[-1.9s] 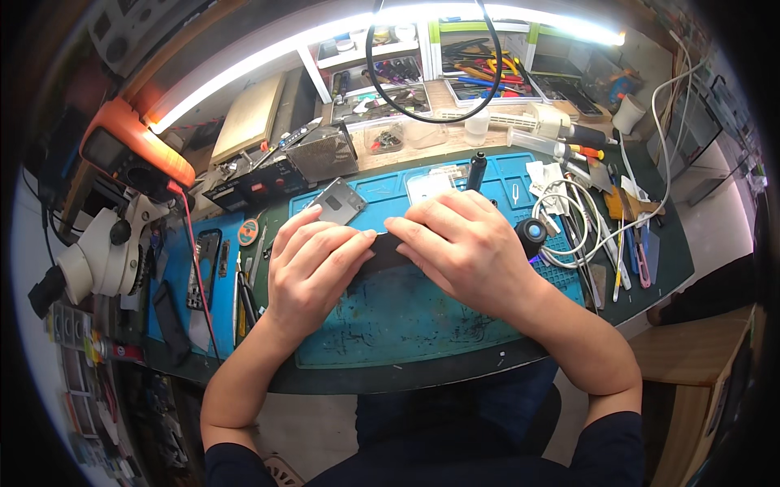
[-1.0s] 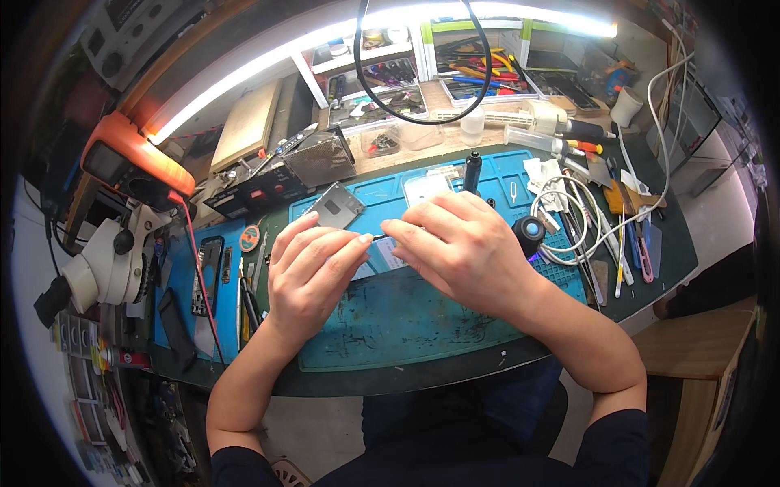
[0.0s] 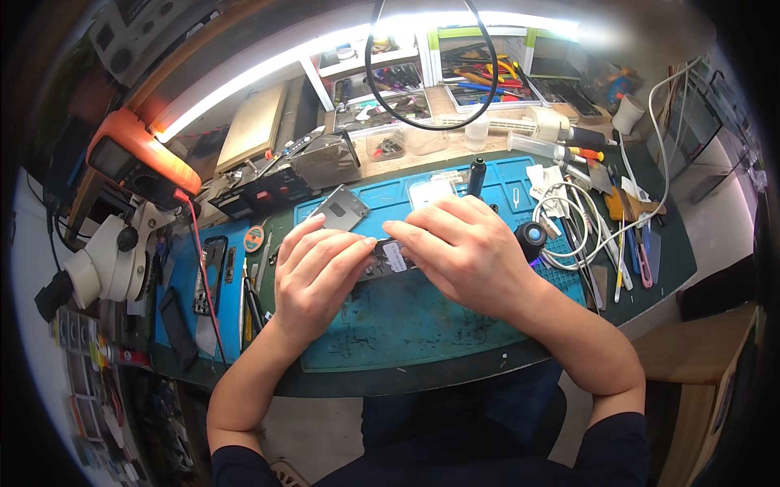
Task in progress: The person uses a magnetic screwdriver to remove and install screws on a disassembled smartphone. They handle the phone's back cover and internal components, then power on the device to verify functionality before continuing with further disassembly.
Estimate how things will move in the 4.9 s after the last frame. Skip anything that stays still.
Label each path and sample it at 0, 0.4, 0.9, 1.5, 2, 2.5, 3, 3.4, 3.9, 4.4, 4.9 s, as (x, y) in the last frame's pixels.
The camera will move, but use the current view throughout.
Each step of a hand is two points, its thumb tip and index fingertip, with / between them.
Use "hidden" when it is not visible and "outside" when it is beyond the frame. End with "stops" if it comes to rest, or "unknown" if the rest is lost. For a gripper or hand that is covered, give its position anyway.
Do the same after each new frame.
smartphone with back cover removed: (388, 258) (380, 256) (388, 234) (395, 237) stops
left hand: (368, 259)/(370, 241) (367, 253)/(344, 202) (389, 271)/(404, 259) stops
right hand: (412, 250)/(394, 226) (412, 248)/(380, 231) (421, 226)/(414, 202) (433, 223)/(422, 205) stops

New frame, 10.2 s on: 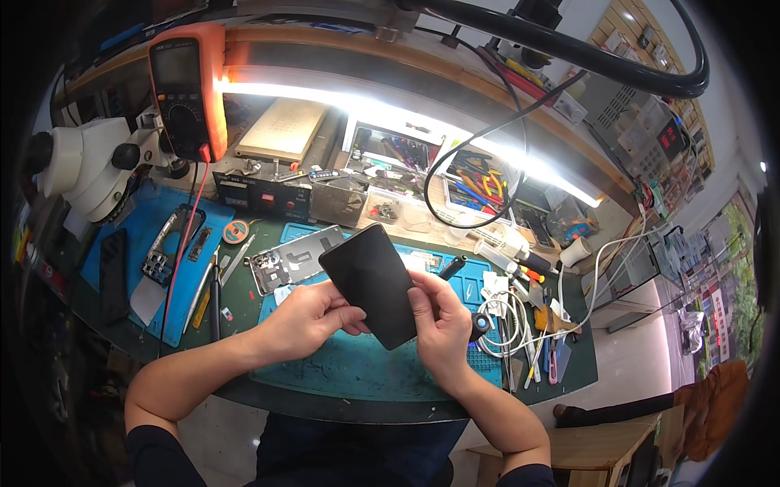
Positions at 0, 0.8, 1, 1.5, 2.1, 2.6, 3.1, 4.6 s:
smartphone with back cover removed: (370, 286) (371, 286) (373, 285) (371, 287) (366, 284) (358, 337) (367, 350) (376, 341)
left hand: (360, 314)/(369, 306) (361, 313)/(369, 307) (362, 312)/(370, 306) (361, 316)/(370, 308) (357, 311)/(365, 286) (267, 274)/(272, 204) (342, 382)/(359, 313) (341, 366)/(372, 309)
right hand: (409, 290)/(409, 270) (409, 291)/(407, 274) (410, 291)/(409, 273) (411, 290)/(409, 271) (400, 302)/(402, 281) (384, 358)/(367, 346) (383, 384)/(364, 366) (494, 350)/(517, 315)

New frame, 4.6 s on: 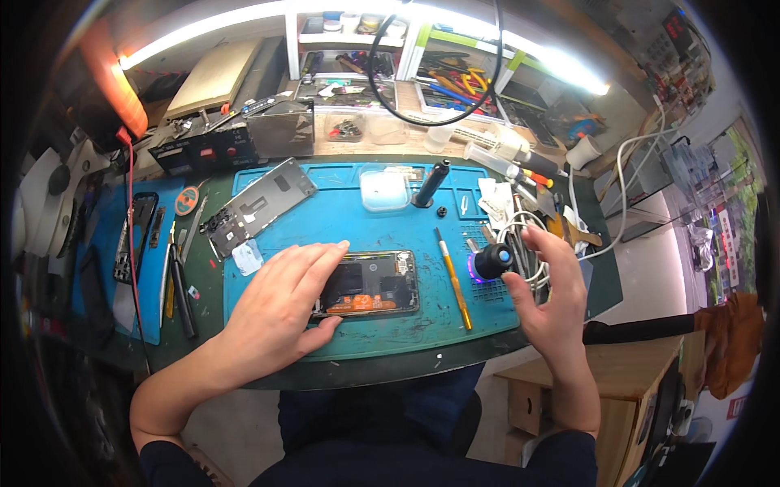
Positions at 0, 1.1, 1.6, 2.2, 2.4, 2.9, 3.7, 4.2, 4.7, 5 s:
left hand: (326, 321)/(343, 248) (322, 327)/(341, 250) (326, 330)/(341, 251) (332, 336)/(338, 258) (332, 335)/(338, 259) (333, 335)/(336, 258) (326, 338)/(338, 256) (326, 336)/(340, 255) (326, 337)/(340, 253) (303, 300)/(301, 238)
right hand: (504, 276)/(527, 229) (528, 271)/(544, 243) (547, 271)/(564, 243) (574, 280)/(588, 250) (574, 282)/(587, 251) (572, 282)/(587, 252) (571, 281)/(583, 252) (567, 276)/(579, 247) (563, 272)/(575, 244) (571, 301)/(580, 276)

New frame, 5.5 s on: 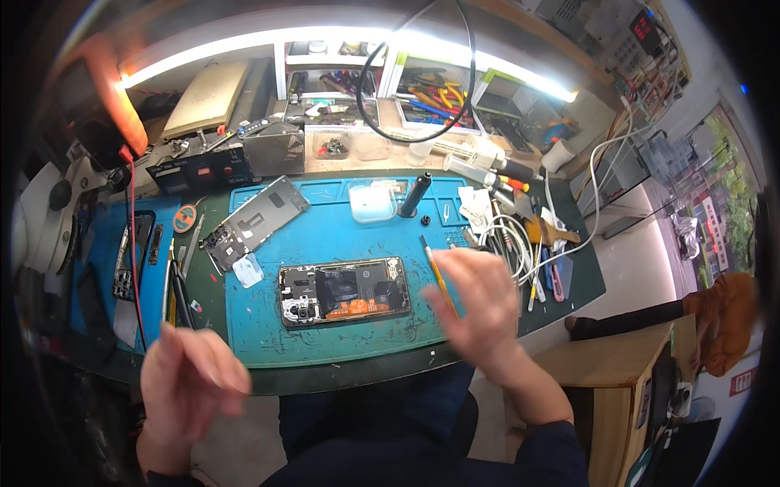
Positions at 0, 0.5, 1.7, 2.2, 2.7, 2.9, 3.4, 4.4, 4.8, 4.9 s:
black cylindrical tube: (414, 195) (428, 189) (373, 227) (322, 223) (335, 249) (339, 247) (341, 249) (353, 271) (373, 269) (383, 267)
small black cap: (424, 220) (424, 220) hidden hidden (378, 201) (367, 209) (372, 215) (396, 235) (406, 244) (420, 244)
left hand: (158, 310)/(223, 359) (206, 261)/(204, 211) (336, 254)/(338, 223) (332, 250)/(333, 210) (336, 271)/(346, 228) (338, 273)/(350, 229) (342, 276)/(353, 233) (324, 279)/(355, 240) (366, 298)/(371, 235) (375, 305)/(374, 229)
right hand: (426, 291)/(429, 257) (421, 190)/(436, 178) (375, 244)/(382, 221) (429, 220)/(432, 207) (377, 202)/(376, 195) (365, 216)/(368, 208) (372, 222)/(371, 214) (378, 270)/(406, 274) (398, 267)/(412, 255) (404, 270)/(407, 249)

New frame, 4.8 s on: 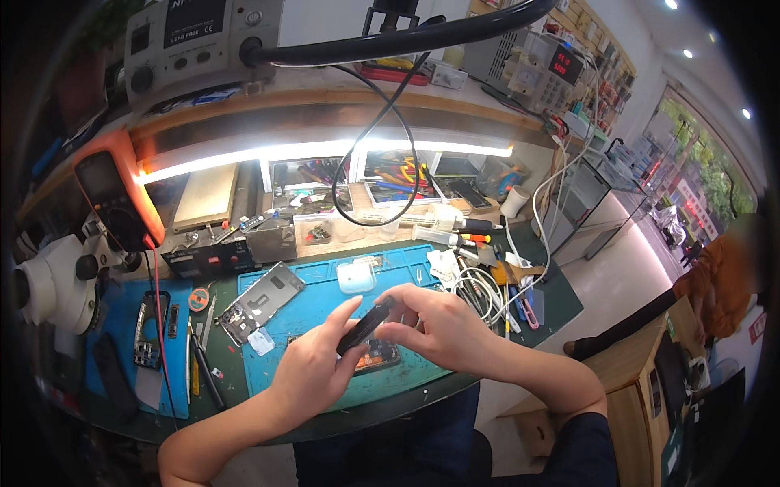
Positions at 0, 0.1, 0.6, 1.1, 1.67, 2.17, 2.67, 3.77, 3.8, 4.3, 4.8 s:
metal tweezers: hidden hidden hidden hidden hidden (502, 332) (442, 393) (401, 396) stops
left hand: (360, 353)/(357, 303) (368, 358)/(358, 298) (307, 355)/(276, 291) (273, 330)/(267, 291) (279, 325)/(280, 301) (298, 335)/(303, 309) (322, 390)/(322, 325) (326, 395)/(333, 326) stops
right hand: (380, 324)/(390, 314) (385, 326)/(386, 310) (495, 158)/(490, 158) (476, 113)/(476, 118) (482, 172)/(486, 178) (501, 339)/(501, 326) (422, 395)/(411, 382) (373, 408)/(364, 383) (373, 408)/(365, 382) (376, 410)/(368, 383) (375, 414)/(367, 390)

